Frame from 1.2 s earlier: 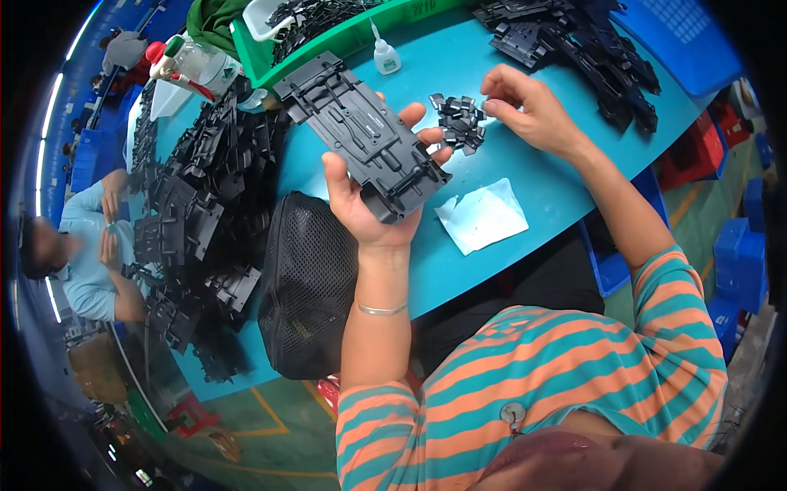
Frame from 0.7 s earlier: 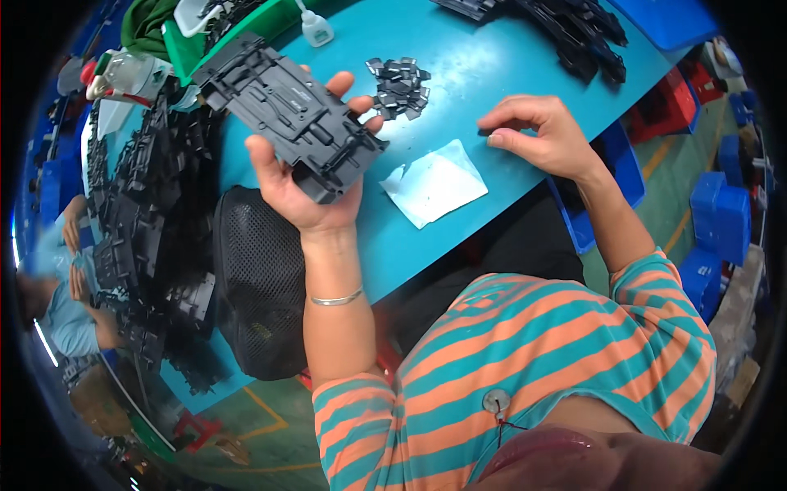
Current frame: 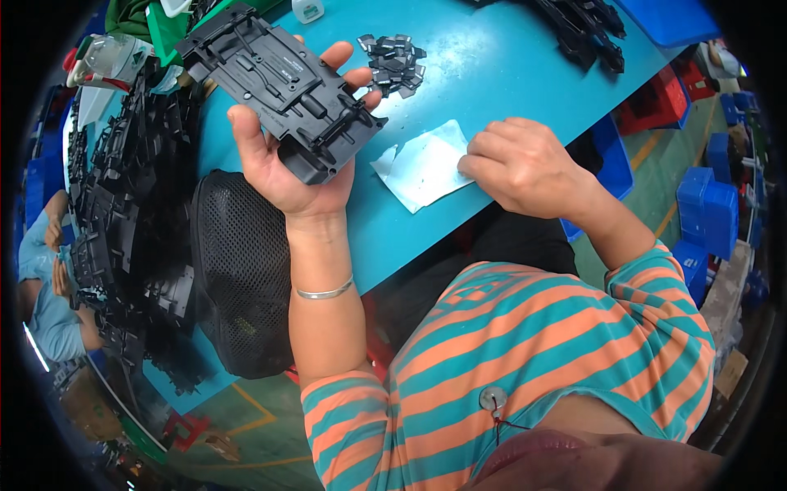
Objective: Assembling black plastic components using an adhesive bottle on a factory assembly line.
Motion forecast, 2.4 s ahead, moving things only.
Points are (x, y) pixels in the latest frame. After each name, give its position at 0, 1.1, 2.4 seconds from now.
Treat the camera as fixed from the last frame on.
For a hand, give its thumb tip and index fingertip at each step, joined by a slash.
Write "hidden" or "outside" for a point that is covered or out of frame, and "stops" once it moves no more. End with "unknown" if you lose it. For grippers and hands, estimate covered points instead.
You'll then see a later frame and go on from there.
black plastic toy car chassis: (283, 91) (296, 91) (395, 104)
left hand: (220, 120)/(302, 41) (254, 102)/(297, 47) (360, 120)/(388, 44)
right hand: (484, 172)/(476, 165) (503, 118)/(501, 126) outside

